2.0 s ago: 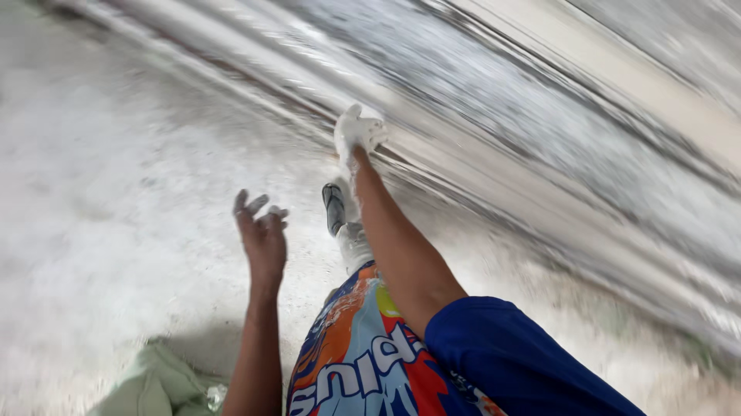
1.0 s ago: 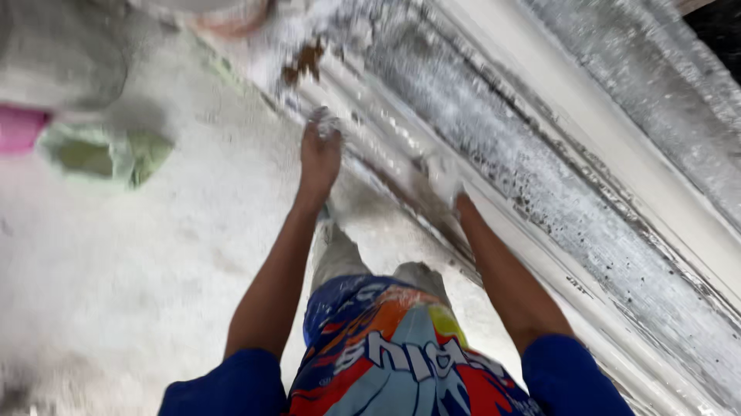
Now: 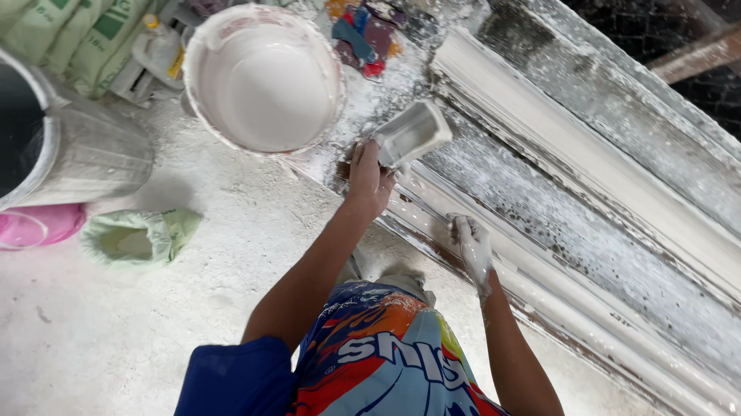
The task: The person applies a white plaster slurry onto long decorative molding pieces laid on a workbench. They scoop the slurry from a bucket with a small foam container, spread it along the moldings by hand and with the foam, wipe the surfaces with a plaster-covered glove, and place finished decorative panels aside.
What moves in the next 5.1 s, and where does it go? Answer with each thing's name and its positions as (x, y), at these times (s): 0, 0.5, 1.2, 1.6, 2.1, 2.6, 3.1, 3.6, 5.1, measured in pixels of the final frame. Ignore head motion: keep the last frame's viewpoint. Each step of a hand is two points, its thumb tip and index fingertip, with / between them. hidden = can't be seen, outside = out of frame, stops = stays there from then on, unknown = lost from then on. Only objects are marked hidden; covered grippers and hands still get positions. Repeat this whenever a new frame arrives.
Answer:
small plaster-coated scoop container: (411, 133) (271, 74) (294, 79) (320, 75) (386, 155) (365, 150) (388, 157) (501, 216) outside
left hand: (373, 131)/(371, 124) (280, 86)/(255, 46) (269, 89)/(266, 73) (284, 83)/(300, 66) (361, 158)/(364, 140) (346, 156)/(349, 129) (363, 166)/(375, 140) (475, 215)/(495, 198) outside
right hand: (459, 211)/(445, 212) (442, 199)/(434, 194) (461, 204)/(450, 203) (493, 220)/(482, 214) (528, 272)/(517, 266) (516, 265)/(506, 259) (521, 276)/(511, 271) (575, 341)/(562, 332) outside

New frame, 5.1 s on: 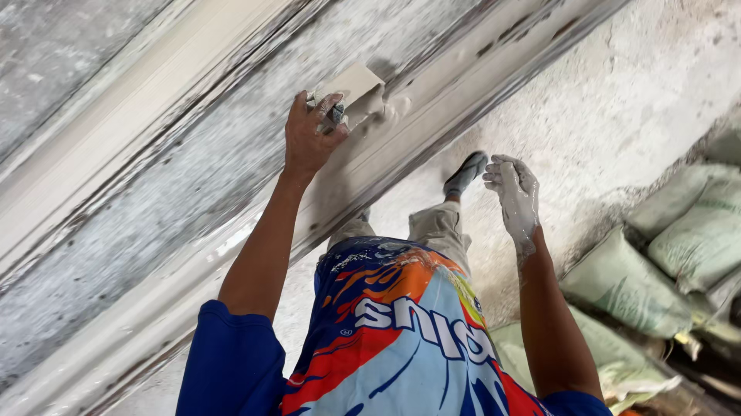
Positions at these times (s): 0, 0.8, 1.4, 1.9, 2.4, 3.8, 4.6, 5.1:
small plaster-coated scoop container: (352, 96) outside (497, 9) (279, 196) (126, 337) outside outside outside
left hand: (344, 124)/(337, 91) outside (513, 42)/(500, 12) (318, 193)/(288, 192) (165, 322)/(125, 340) outside outside outside
right hand: (507, 162)/(495, 157) outside outside (409, 107)/(374, 85) (220, 254)/(170, 232) outside outside outside

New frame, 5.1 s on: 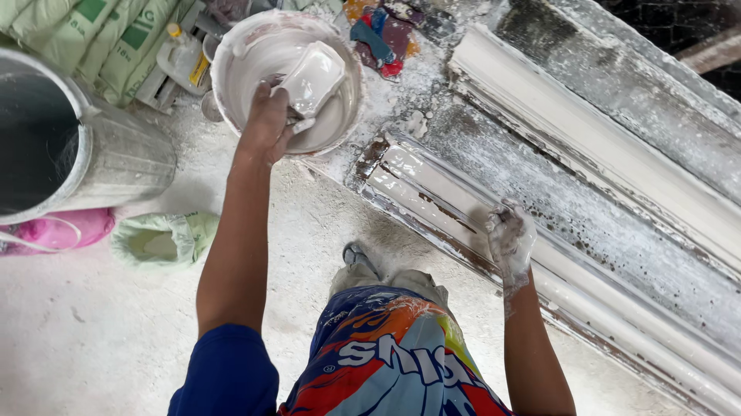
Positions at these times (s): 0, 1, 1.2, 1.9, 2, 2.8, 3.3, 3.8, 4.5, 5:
small plaster-coated scoop container: (313, 79) (373, 171) (373, 171) (448, 201) (476, 217) (668, 345) outside outside outside outside
left hand: (286, 90)/(284, 73) (356, 173)/(356, 152) (355, 174)/(355, 150) (428, 203)/(442, 180) (458, 218)/(471, 195) (652, 345)/(672, 331) outside outside outside outside
right hand: (520, 205)/(506, 199) (485, 278)/(486, 266) (480, 279)/(483, 269) (504, 319)/(510, 308) (513, 329)/(520, 319) outside outside outside outside outside

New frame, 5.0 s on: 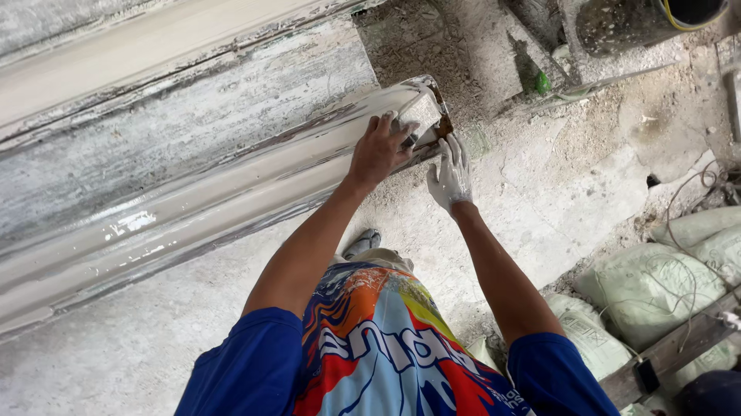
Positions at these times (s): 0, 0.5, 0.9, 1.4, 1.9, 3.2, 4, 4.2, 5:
small plaster-coated scoop container: (419, 114) (238, 180) (71, 250) outside outside outside hidden hidden hidden
left hand: (418, 150)/(417, 119) (260, 199)/(235, 180) (110, 263)/(70, 259) outside outside outside outside outside outside
right hand: (432, 165)/(444, 135) (372, 139)/(363, 122) (237, 192)/(219, 171) (37, 310)/outside outside outside outside outside outside

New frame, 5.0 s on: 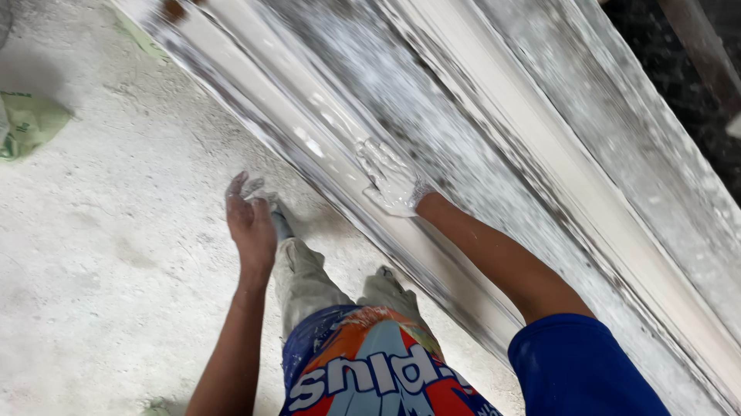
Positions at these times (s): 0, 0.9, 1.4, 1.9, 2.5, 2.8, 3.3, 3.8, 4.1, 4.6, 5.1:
left hand: (257, 196)/(245, 170) outside outside outside outside outside outside (577, 385)/(572, 355) (491, 353)/(479, 324) (336, 292)/(317, 270) (202, 226)/(188, 207)
right hand: (363, 191)/(360, 148) (561, 388)/(556, 364) outside outside outside outside outside (579, 364)/(575, 351) (517, 309)/(510, 313) (386, 239)/(383, 202) (237, 91)/(218, 47)

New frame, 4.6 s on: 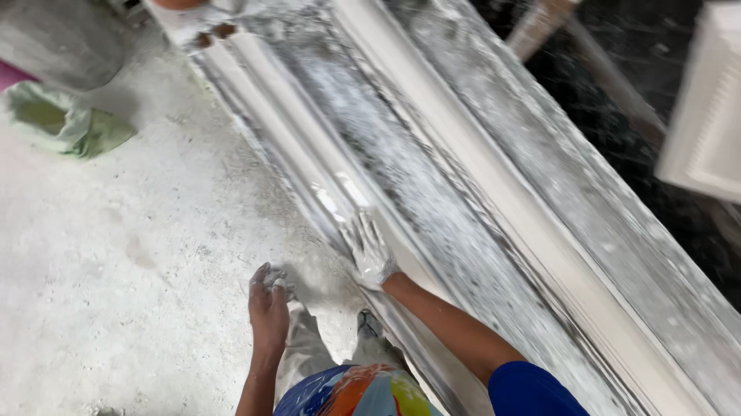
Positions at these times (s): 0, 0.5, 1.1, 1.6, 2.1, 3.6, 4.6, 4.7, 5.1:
left hand: (278, 286)/(268, 265) (186, 210)/(182, 196) (189, 201)/(185, 188) (225, 275)/(215, 257) (335, 407)/(323, 379) outside outside outside outside
right hand: (342, 256)/(346, 222) (245, 119)/(239, 88) (242, 100)/(242, 72) (299, 186)/(298, 152) (410, 332)/(406, 298) outside outside outside outside

